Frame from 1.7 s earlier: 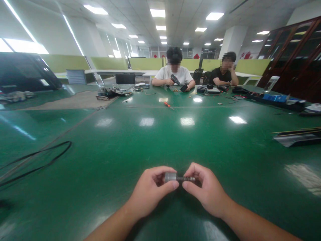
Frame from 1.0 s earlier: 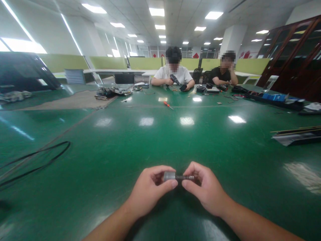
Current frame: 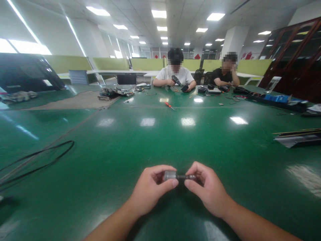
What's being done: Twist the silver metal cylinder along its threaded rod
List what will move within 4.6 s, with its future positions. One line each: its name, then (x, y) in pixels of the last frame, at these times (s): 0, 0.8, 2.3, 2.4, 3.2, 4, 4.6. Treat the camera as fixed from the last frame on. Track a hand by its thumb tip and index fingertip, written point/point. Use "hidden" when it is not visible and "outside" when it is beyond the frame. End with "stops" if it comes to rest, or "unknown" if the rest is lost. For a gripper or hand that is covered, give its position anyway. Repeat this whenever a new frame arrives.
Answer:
left hand: (178, 183)/(177, 175) (178, 182)/(177, 175) (177, 180)/(176, 173) (178, 181)/(176, 174) (177, 180)/(175, 173) (176, 178)/(174, 172) (175, 177)/(174, 171)
right hand: (186, 182)/(188, 181) (186, 181)/(190, 181) (187, 179)/(191, 179) (187, 180)/(191, 180) (188, 180)/(191, 180) (188, 180)/(192, 178) (190, 180)/(194, 177)

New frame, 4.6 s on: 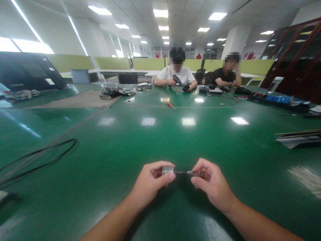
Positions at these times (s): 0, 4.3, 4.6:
silver metal cylinder on threaded rod: (176, 171) (135, 190) (176, 168)
left hand: (177, 176)/(175, 170) (155, 198)/(153, 183) (180, 174)/(181, 166)
right hand: (191, 179)/(195, 176) (186, 197)/(179, 178) (191, 185)/(183, 162)

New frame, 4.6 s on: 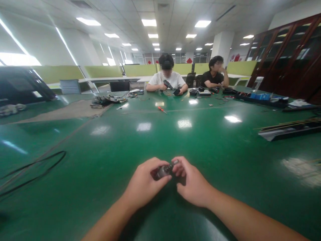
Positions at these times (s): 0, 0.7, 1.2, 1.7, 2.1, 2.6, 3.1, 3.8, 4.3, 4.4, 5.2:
silver metal cylinder on threaded rod: (166, 170) (170, 178) stops
left hand: (170, 176)/(171, 168) (171, 185)/(171, 177) stops
right hand: (182, 185)/(173, 164) (178, 185)/(173, 176) (175, 182)/(172, 180) (175, 183)/(173, 182) stops

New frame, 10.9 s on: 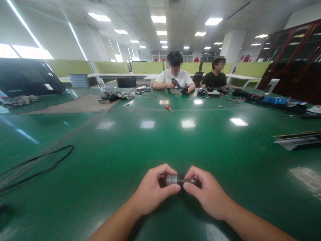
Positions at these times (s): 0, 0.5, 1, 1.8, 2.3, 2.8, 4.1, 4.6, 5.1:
right hand: (185, 185)/(188, 187) (185, 185)/(188, 187) (185, 185)/(188, 187) (186, 185)/(189, 187) (186, 185)/(188, 187) (186, 185)/(190, 187) (186, 181)/(189, 187) (186, 180)/(188, 186) (187, 178)/(189, 187)

